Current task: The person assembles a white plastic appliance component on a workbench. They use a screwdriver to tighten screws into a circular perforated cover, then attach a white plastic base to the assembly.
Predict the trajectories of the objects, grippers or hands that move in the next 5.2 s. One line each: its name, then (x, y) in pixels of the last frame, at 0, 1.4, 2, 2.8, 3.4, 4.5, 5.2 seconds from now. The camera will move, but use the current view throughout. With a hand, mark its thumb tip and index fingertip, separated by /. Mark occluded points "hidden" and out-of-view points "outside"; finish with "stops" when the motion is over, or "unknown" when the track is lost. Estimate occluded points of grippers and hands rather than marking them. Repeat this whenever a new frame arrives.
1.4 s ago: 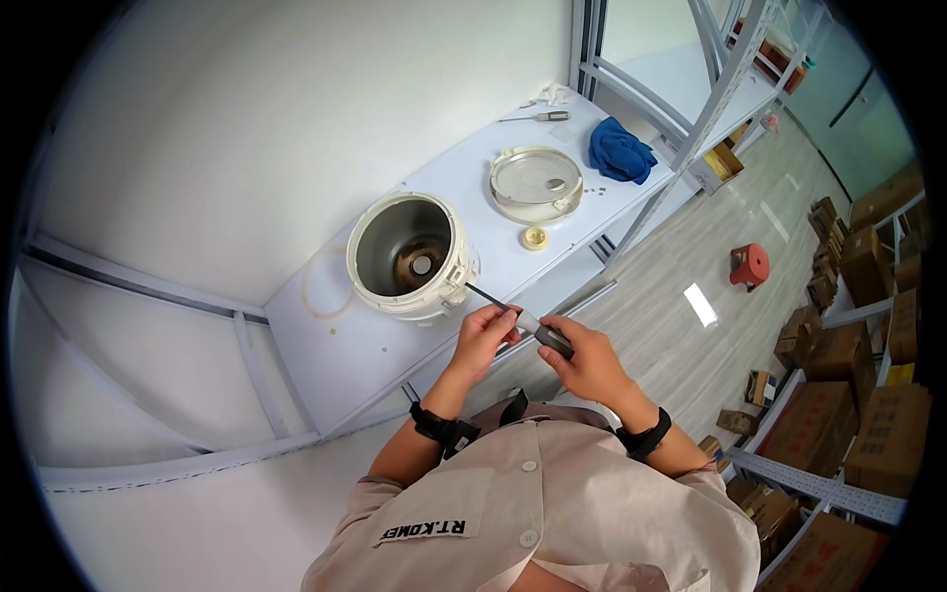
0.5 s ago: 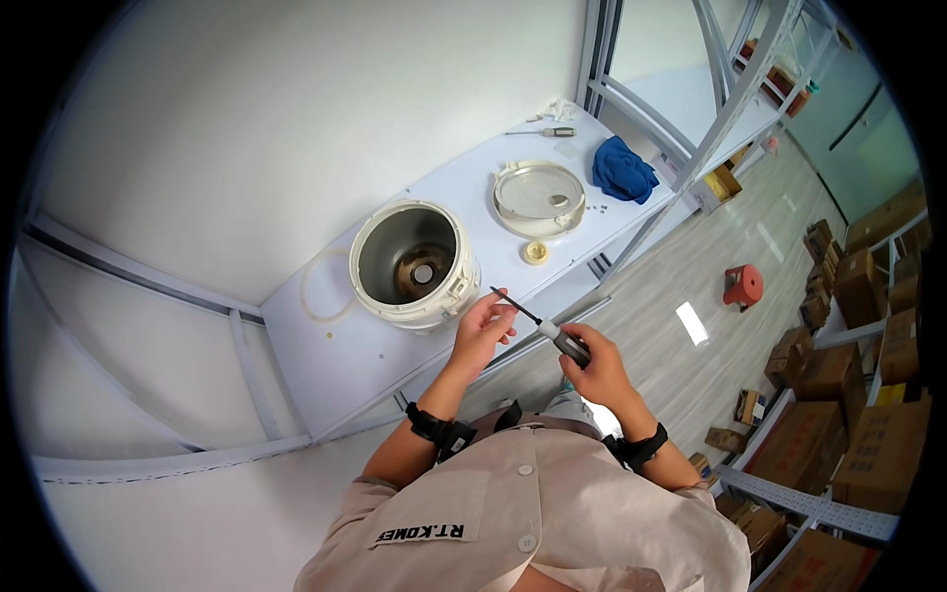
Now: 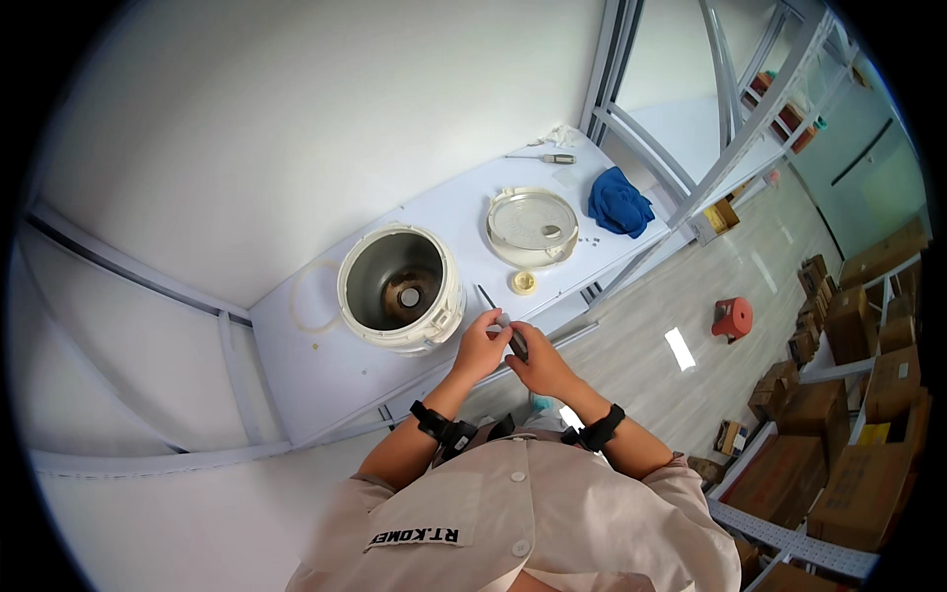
gray-handled screwdriver with black shaft: (503, 321) (476, 278) (483, 291) stops
round perforated metal cover: (531, 222) (530, 217) (522, 212) (489, 202) (422, 255) (383, 302) (391, 285)
left hand: (509, 330)/(497, 309) (503, 314)/(484, 293) (521, 302)/(507, 284) (477, 251)/(432, 224) (423, 306)/(356, 254) (363, 312)/(346, 285) (369, 307)/(345, 290)
right hand: (508, 361)/(512, 322) (546, 260)/(538, 236) (532, 243)/(525, 235) (539, 250)/(532, 230) (476, 259)/(494, 212) (440, 307)/(443, 256) (435, 290)/(435, 245)

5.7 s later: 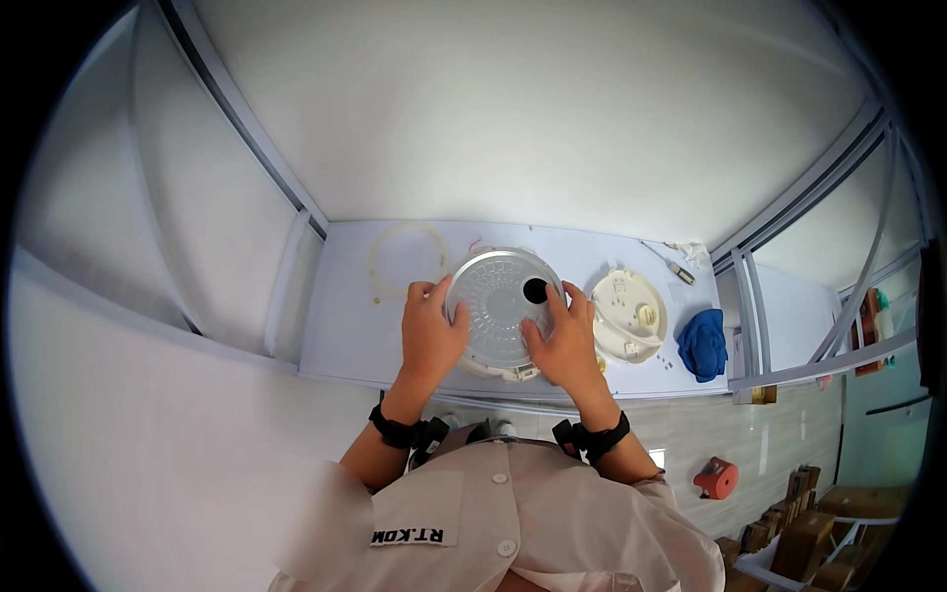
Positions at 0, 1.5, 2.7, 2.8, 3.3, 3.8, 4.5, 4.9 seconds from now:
gray-handled screwdriver with black shaft: (562, 362) (562, 362) (562, 362) (562, 362) (562, 362) (562, 362) (556, 336) (555, 332)
left hand: (461, 305)/(448, 279) (449, 300)/(449, 278) (448, 298)/(447, 275) (448, 298)/(447, 276) (439, 320)/(432, 295) (427, 323)/(427, 305) (542, 369)/(552, 371) (541, 364)/(551, 366)
right hand: (528, 326)/(550, 288) (549, 324)/(539, 296) (550, 324)/(538, 298) (550, 323)/(539, 298) (544, 315)/(525, 284) (549, 314)/(557, 287) (533, 373)/(548, 342) (542, 362)/(546, 339)

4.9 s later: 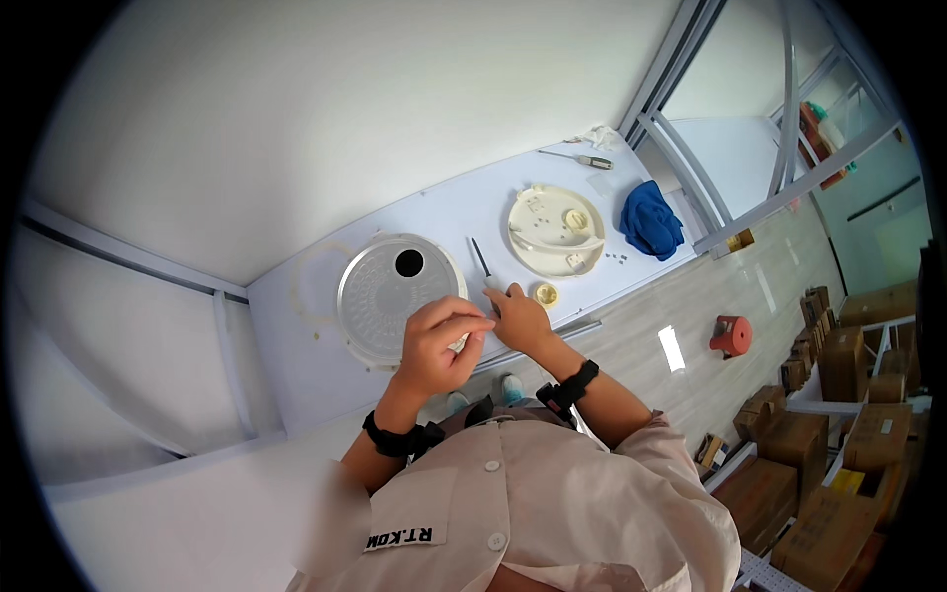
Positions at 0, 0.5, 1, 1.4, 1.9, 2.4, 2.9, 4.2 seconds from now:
gray-handled screwdriver with black shaft: (491, 281) (529, 283) (628, 239) (634, 237) (643, 244) (657, 248) (630, 257) (620, 275)
left hand: (476, 328)/(486, 325) (508, 322)/(516, 321) (567, 283)/(564, 266) (558, 285)/(546, 273) (556, 271)/(546, 265) (549, 249)/(547, 247) (552, 253)/(548, 258) (529, 282)/(528, 275)
right hand: (494, 314)/(487, 291) (531, 320)/(535, 280) (626, 278)/(625, 243) (637, 276)/(633, 242) (648, 280)/(643, 248) (662, 285)/(658, 253) (640, 290)/(633, 257) (643, 290)/(623, 270)

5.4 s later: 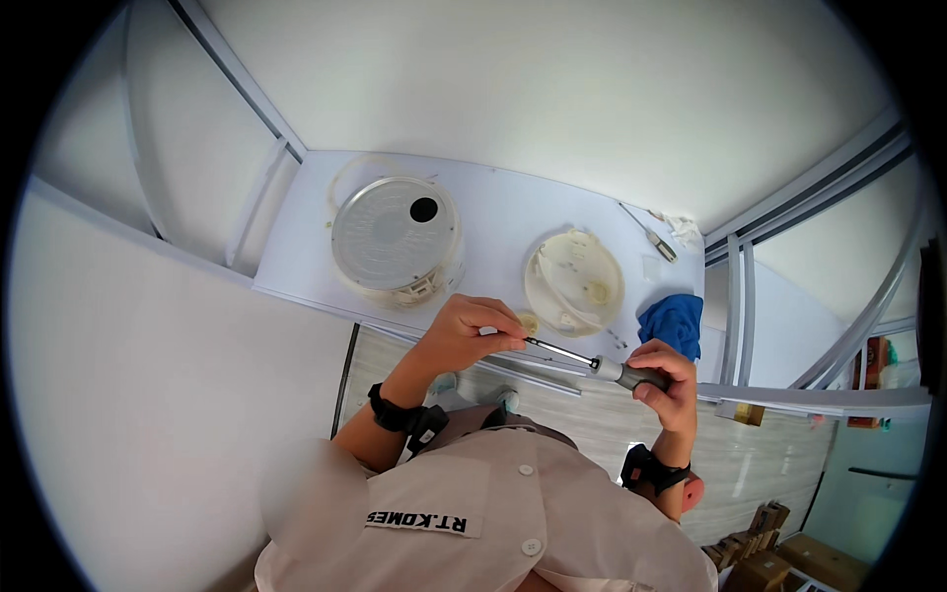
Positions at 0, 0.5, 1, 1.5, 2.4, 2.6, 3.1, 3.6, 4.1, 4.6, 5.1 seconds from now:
gray-handled screwdriver with black shaft: (604, 367) (538, 324) (481, 287) (414, 260) (407, 237) (403, 231) (401, 248) (385, 257) (393, 248) (401, 256) (400, 258)
small metal screw: (525, 339) (450, 301) (428, 272) (433, 272) hidden hidden hidden hidden hidden hidden hidden
left hand: (518, 347)/(522, 334) (444, 309)/(447, 294) (417, 302)/(429, 267) (416, 315)/(432, 267) (419, 310)/(428, 274) (419, 301)/(422, 277) (412, 298)/(415, 283) (425, 288)/(419, 277) stops
right hand: (635, 392)/(632, 361) (594, 326)/(594, 315) (535, 279)/(545, 275) (416, 244)/(456, 215) (377, 226)/(418, 180) (380, 225)/(411, 160) (387, 246)/(394, 193) (362, 264)/(380, 209) (372, 250)/(399, 178) (392, 259)/(408, 206) (388, 273)/(409, 211)

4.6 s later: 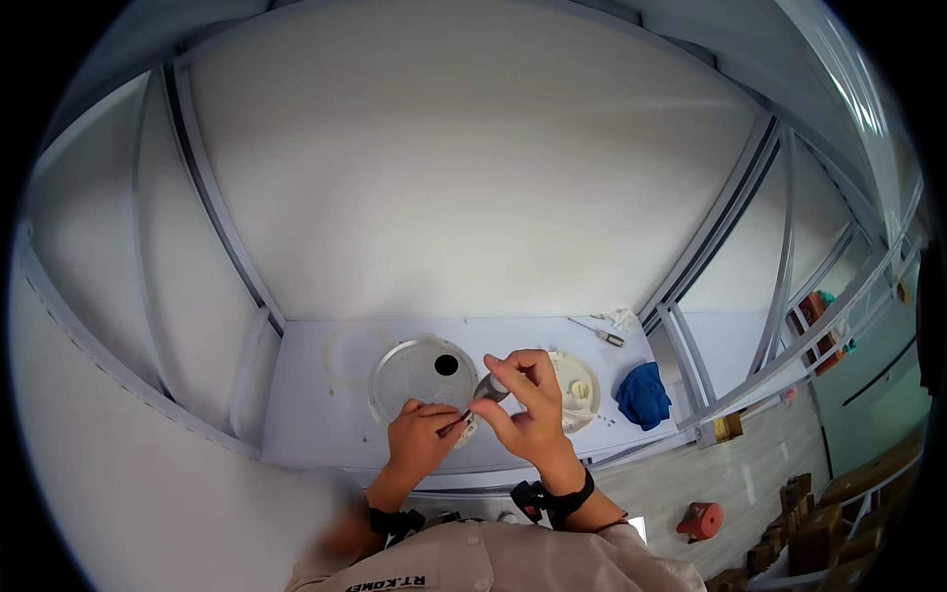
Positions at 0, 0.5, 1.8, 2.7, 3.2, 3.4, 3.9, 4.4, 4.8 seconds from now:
right hand: (474, 399)/(489, 356) (473, 410)/(490, 359) (496, 400)/(484, 359) (480, 403)/(500, 360) (469, 407)/(477, 361) (464, 400)/(489, 359) (474, 410)/(490, 368) (482, 409)/(502, 370) (473, 408)/(497, 358)

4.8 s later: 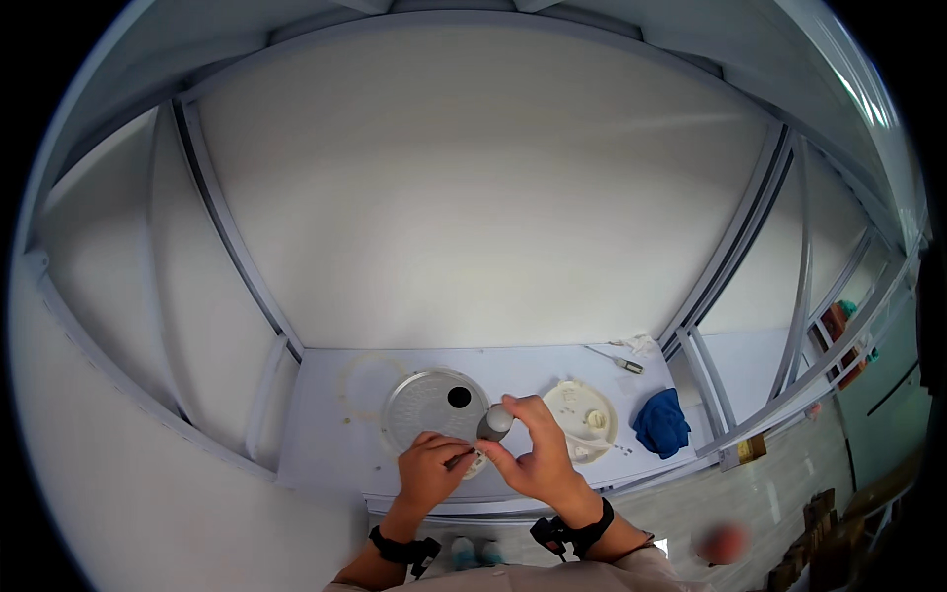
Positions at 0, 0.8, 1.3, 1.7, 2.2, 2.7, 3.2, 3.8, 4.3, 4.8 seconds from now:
gray-handled screwdriver with black shaft: (490, 429) (463, 456) (470, 424) (468, 425) (517, 410) (496, 449) (486, 458) (584, 465) (671, 447) (693, 430)
round perforated metal cover: (436, 416) (436, 416) (436, 416) (436, 416) (436, 416) (447, 417) (458, 410) stops
white rice cooker body: (438, 423) (438, 423) (438, 423) (438, 423) (438, 423) (449, 430) (459, 425) stops
left hand: (471, 455)/(467, 448) (463, 460)/(455, 454) (464, 453)/(459, 448) (469, 448)/(464, 443) (474, 461)/(471, 442) (429, 474)/(445, 464) (416, 457)/(436, 448) (523, 469)/(536, 460) (580, 431)/(579, 427) (567, 422)/(567, 424)
right hand: (479, 444)/(501, 398) (461, 476)/(439, 447) (454, 434)/(457, 385) (463, 439)/(460, 396) (509, 419)/(525, 366) (492, 457)/(475, 429) (474, 467)/(476, 445) (577, 447)/(590, 423) (682, 427)/(688, 411) (696, 417)/(705, 399)

